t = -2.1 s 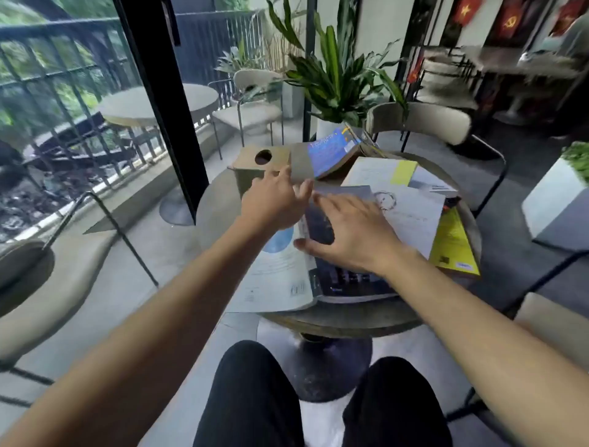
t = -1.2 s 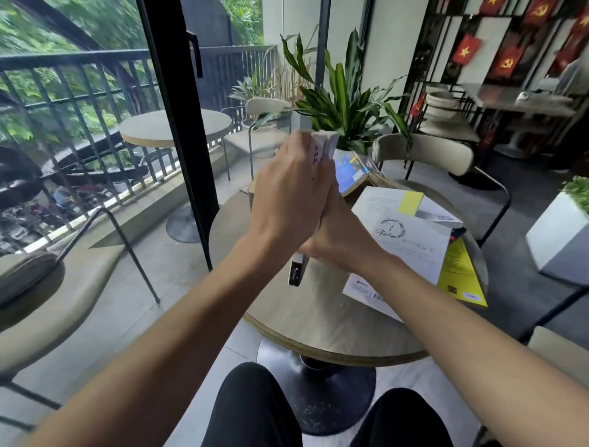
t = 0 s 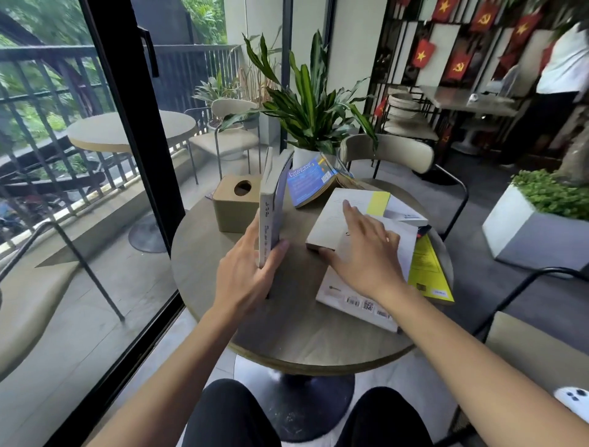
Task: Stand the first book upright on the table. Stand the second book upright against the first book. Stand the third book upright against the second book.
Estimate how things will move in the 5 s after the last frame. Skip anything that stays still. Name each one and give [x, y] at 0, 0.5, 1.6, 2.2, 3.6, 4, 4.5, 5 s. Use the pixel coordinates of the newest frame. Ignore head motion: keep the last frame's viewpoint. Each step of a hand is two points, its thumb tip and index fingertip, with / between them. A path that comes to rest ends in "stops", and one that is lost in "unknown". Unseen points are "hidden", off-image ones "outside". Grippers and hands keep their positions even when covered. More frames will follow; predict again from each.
gray-white paperback book: [273, 210] [268, 211] [269, 216] [273, 214] [278, 212] [280, 211] stops
white book with round emblem: [370, 272] [370, 269] [286, 226] [268, 222] [291, 214] [293, 211] [299, 215] [295, 207]
white book with yellow stripe: [342, 214] [342, 214] [342, 214] [342, 214] [345, 225] [329, 209] [308, 221] [304, 215]
left hand: [282, 240]/[266, 213] [274, 246]/[264, 232] [277, 246]/[266, 223] [293, 259]/[276, 215] [301, 242]/[276, 213] [302, 244]/[277, 213] [319, 252]/[278, 208] [310, 252]/[281, 210]
right hand: [321, 244]/[347, 197] [356, 250]/[399, 239] [319, 213]/[334, 203] [291, 216]/[291, 197] [357, 229]/[361, 223] [340, 219]/[353, 197] [302, 221]/[307, 195] [318, 215]/[308, 196]

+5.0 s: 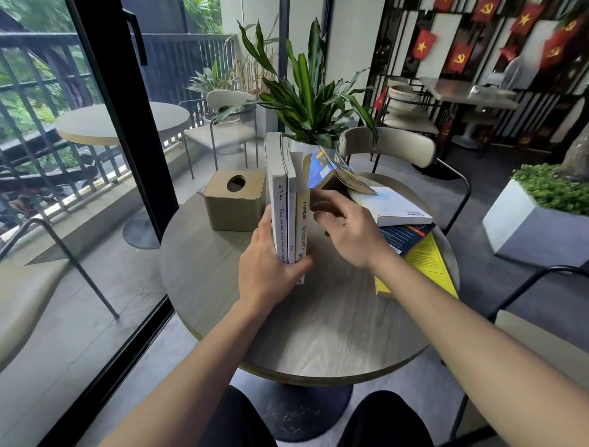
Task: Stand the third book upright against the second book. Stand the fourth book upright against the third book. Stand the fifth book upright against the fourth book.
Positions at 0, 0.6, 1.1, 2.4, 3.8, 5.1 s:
gray-white paperback book: [279, 206] [290, 190] [293, 182] [295, 184] stops
white book with round emblem: [291, 207] [301, 192] [304, 184] [306, 185] stops
white book with yellow stripe: [302, 215] [313, 188] [311, 182] [316, 188] [322, 186] [321, 184]
bright blue paperback book: [325, 170] [325, 170] [327, 167] [326, 171] [330, 181] [329, 183]
white book with pale blue design: [391, 206] [391, 206] [391, 206] [391, 206] [391, 206] [383, 192]
left hand: [309, 252]/[277, 207] [320, 227]/[285, 190] [321, 218]/[286, 188] [331, 225]/[286, 185] [329, 231]/[291, 187] [330, 230]/[290, 189]
right hand: [318, 213]/[306, 193] [320, 190]/[330, 157] [323, 174]/[340, 162] [329, 202]/[330, 173] [335, 178]/[349, 140] [374, 204]/[410, 194]

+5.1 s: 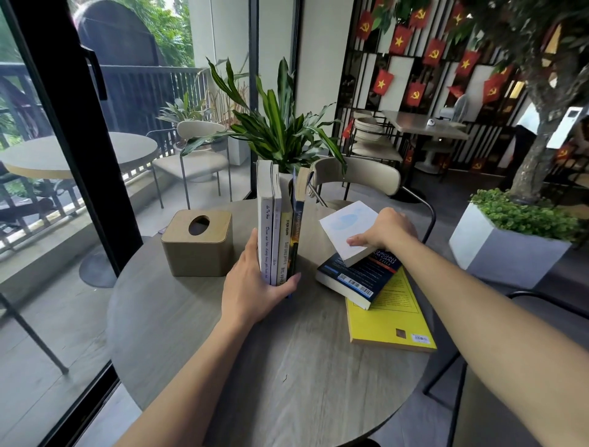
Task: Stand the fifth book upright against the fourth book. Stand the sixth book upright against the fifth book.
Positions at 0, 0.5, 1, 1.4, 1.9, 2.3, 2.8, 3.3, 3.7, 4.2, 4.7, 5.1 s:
white book with pale blue design: [352, 230] [334, 233] [321, 225] [321, 227] [326, 232] [319, 237] [308, 235] stops
right hand: [344, 242]/[380, 231] [345, 238]/[349, 237] [327, 254]/[328, 228] [317, 227]/[322, 230] [319, 245]/[317, 247] [314, 267]/[307, 231] [306, 264]/[297, 214] [303, 268]/[305, 213] [305, 267]/[310, 213] [340, 264]/[370, 230] [342, 263]/[385, 252] [363, 248]/[396, 227]

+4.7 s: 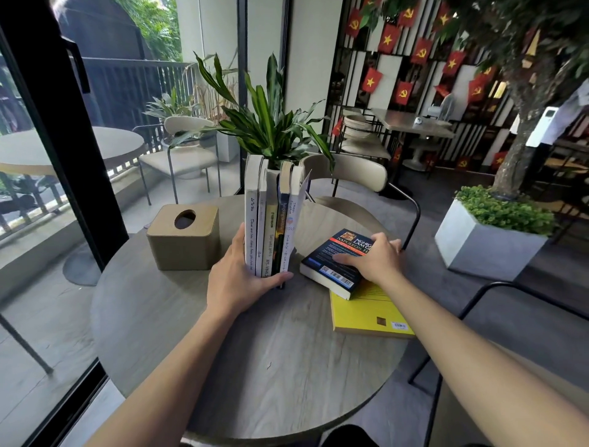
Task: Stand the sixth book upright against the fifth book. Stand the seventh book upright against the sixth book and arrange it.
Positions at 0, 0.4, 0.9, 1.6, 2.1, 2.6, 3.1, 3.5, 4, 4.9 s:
thick navy and orange book: [339, 261] [330, 257] [291, 225] [277, 234] [293, 234] [301, 239] [306, 243] [312, 243] [314, 242] [305, 233]
yellow paperback book: [370, 305] [370, 305] [370, 305] [370, 305] [370, 305] [370, 305] [370, 305] [371, 296] [361, 289] [340, 207]
left hand: [291, 272]/[247, 224] [291, 271]/[247, 225] [289, 271]/[246, 225] [288, 268]/[247, 223] [291, 262]/[244, 217] [298, 258]/[244, 226] [302, 260]/[248, 221] [301, 260]/[245, 231] [300, 262]/[246, 235] [294, 265]/[241, 213]
right hand: [326, 255]/[368, 244] [346, 241]/[377, 220] [320, 219]/[328, 213] [292, 230]/[297, 211] [280, 253]/[296, 216] [275, 269]/[303, 208] [331, 260]/[362, 227] [331, 279]/[387, 264] [360, 267]/[369, 266] [344, 207]/[360, 193]

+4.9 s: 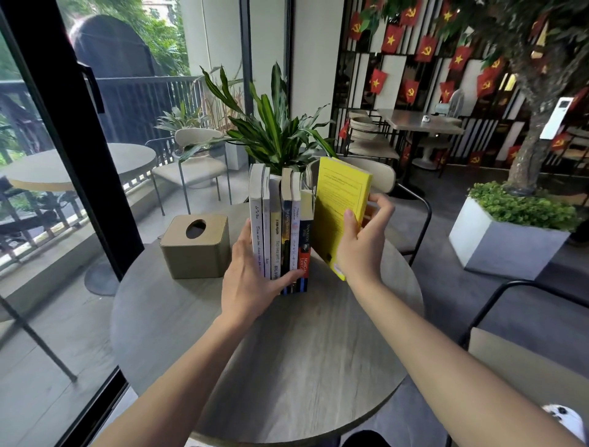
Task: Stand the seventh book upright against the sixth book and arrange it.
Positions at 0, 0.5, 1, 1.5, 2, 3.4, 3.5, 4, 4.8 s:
gray-white paperback book: [257, 226] [255, 227] [237, 231] [262, 228] [263, 228] [251, 229] [252, 229] [260, 230] [254, 227]
white book with round emblem: [267, 227] [264, 228] [247, 232] [271, 228] [273, 228] [262, 230] [262, 229] [270, 231] [262, 228]
white book with yellow stripe: [276, 233] [274, 234] [258, 237] [280, 234] [282, 234] [271, 235] [272, 234] [279, 236] [272, 233]
bright blue paperback book: [286, 229] [284, 230] [268, 233] [291, 230] [293, 230] [281, 230] [282, 230] [288, 232] [282, 230]
white book with pale blue design: [295, 230] [293, 231] [277, 234] [300, 230] [303, 231] [290, 231] [291, 230] [298, 232] [291, 229]
thick navy and orange book: [306, 241] [305, 242] [289, 243] [310, 241] [313, 242] [301, 241] [302, 241] [307, 242] [300, 240]
yellow paperback book: [340, 215] [317, 236] [299, 237] [319, 231] [322, 229] [309, 227] stops
tan tissue box: [196, 246] [196, 246] [196, 246] [196, 246] [196, 246] [202, 242] [209, 242] [217, 246] [217, 242]
left hand: [302, 271]/[250, 221] [296, 275]/[248, 215] [285, 267]/[234, 222] [286, 275]/[257, 215] [287, 274]/[270, 232] [277, 274]/[259, 234] [280, 274]/[266, 239] [278, 274]/[260, 228] [271, 271]/[256, 228]
right hand: [350, 211]/[365, 198] [297, 283]/[308, 243] [286, 287]/[297, 239] [296, 281]/[304, 245] [290, 281]/[301, 248] [283, 274]/[295, 244] [283, 275]/[295, 247] [289, 277]/[299, 253] [289, 275]/[299, 258]

